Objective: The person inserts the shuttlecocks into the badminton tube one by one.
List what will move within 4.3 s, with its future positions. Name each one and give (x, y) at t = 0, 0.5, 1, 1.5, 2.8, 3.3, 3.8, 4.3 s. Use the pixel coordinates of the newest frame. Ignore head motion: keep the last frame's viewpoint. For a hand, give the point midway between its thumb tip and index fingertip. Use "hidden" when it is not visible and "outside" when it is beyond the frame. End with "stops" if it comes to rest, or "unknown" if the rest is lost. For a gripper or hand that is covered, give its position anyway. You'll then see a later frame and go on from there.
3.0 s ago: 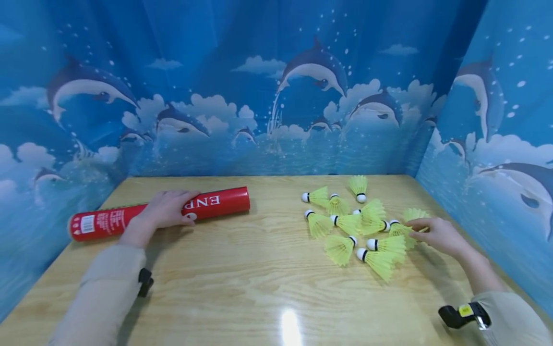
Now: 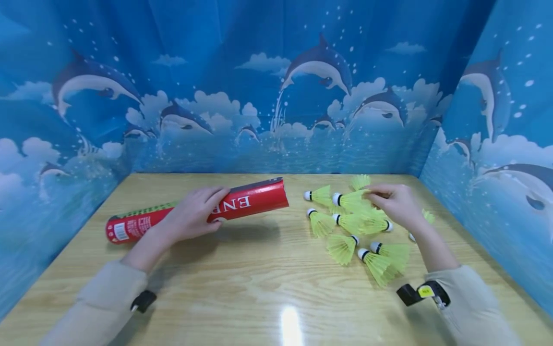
yellow shuttlecock: (353, 201) (313, 196) (298, 192) (295, 192) hidden hidden hidden hidden
right hand: (362, 194) (323, 189) (303, 187) (295, 189) (299, 186) (332, 187) (376, 209) (403, 238)

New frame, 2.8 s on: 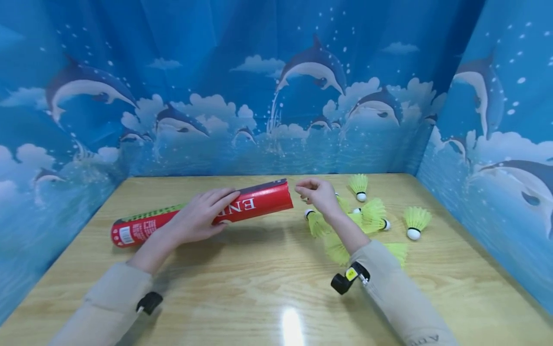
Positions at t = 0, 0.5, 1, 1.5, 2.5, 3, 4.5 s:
yellow shuttlecock: (396, 252) (396, 252) (396, 252) (396, 252) (400, 230) (381, 208) (298, 197)
right hand: (296, 187) (329, 187) (372, 207) (400, 236) (408, 221) (392, 200) (304, 190)

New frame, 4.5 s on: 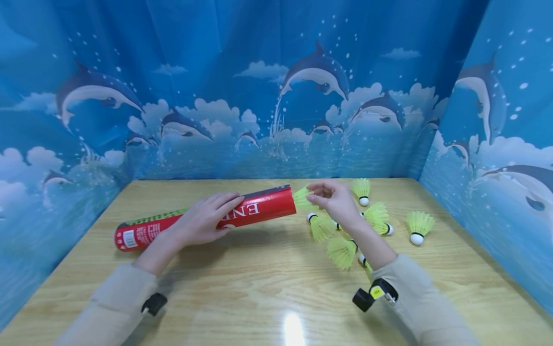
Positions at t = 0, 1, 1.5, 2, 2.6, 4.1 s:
right hand: (306, 193) (299, 201) (294, 203) (294, 204) (320, 200) (389, 234)

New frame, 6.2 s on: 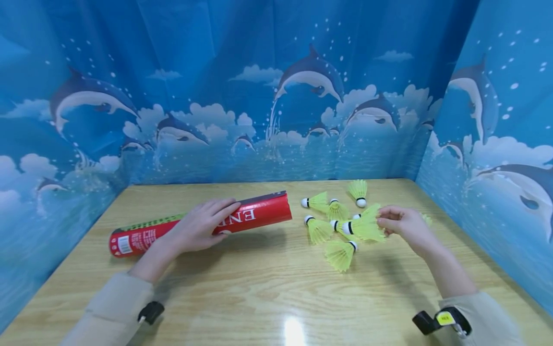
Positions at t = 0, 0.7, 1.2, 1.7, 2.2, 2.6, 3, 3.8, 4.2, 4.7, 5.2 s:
yellow shuttlecock: (363, 227) (322, 204) (302, 203) (295, 204) (295, 203) (294, 202) hidden hidden hidden hidden hidden
right hand: (376, 218) (334, 201) (312, 199) (297, 203) (297, 200) (292, 203) (291, 203) (290, 203) (297, 200) (322, 201) (346, 211)

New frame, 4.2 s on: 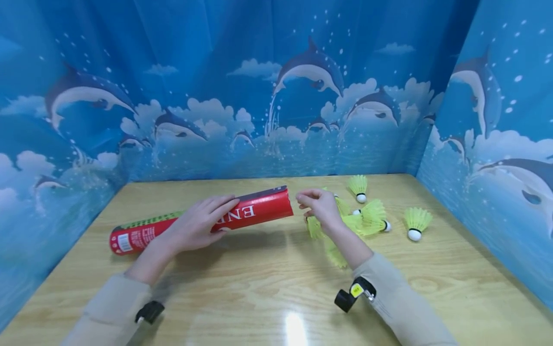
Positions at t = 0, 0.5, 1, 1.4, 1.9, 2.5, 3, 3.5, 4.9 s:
yellow shuttlecock: (335, 254) (335, 254) (335, 254) (335, 254) (338, 251) (336, 250) (336, 253) (343, 246) (317, 204)
right hand: (296, 196) (321, 198) (345, 208) (351, 222) (345, 239) (338, 242) (341, 245) (350, 237) (330, 202)

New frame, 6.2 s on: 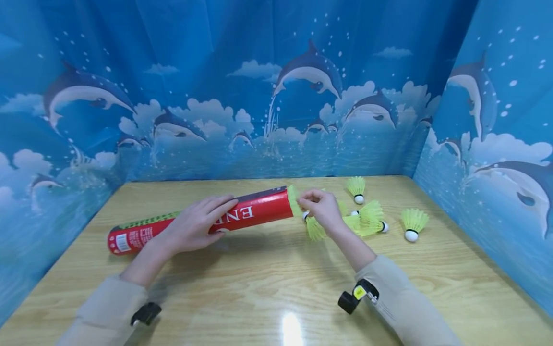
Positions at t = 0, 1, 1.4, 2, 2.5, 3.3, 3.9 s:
right hand: (297, 200) (290, 202) (289, 202) (313, 203) (343, 211) (351, 225) (357, 216)

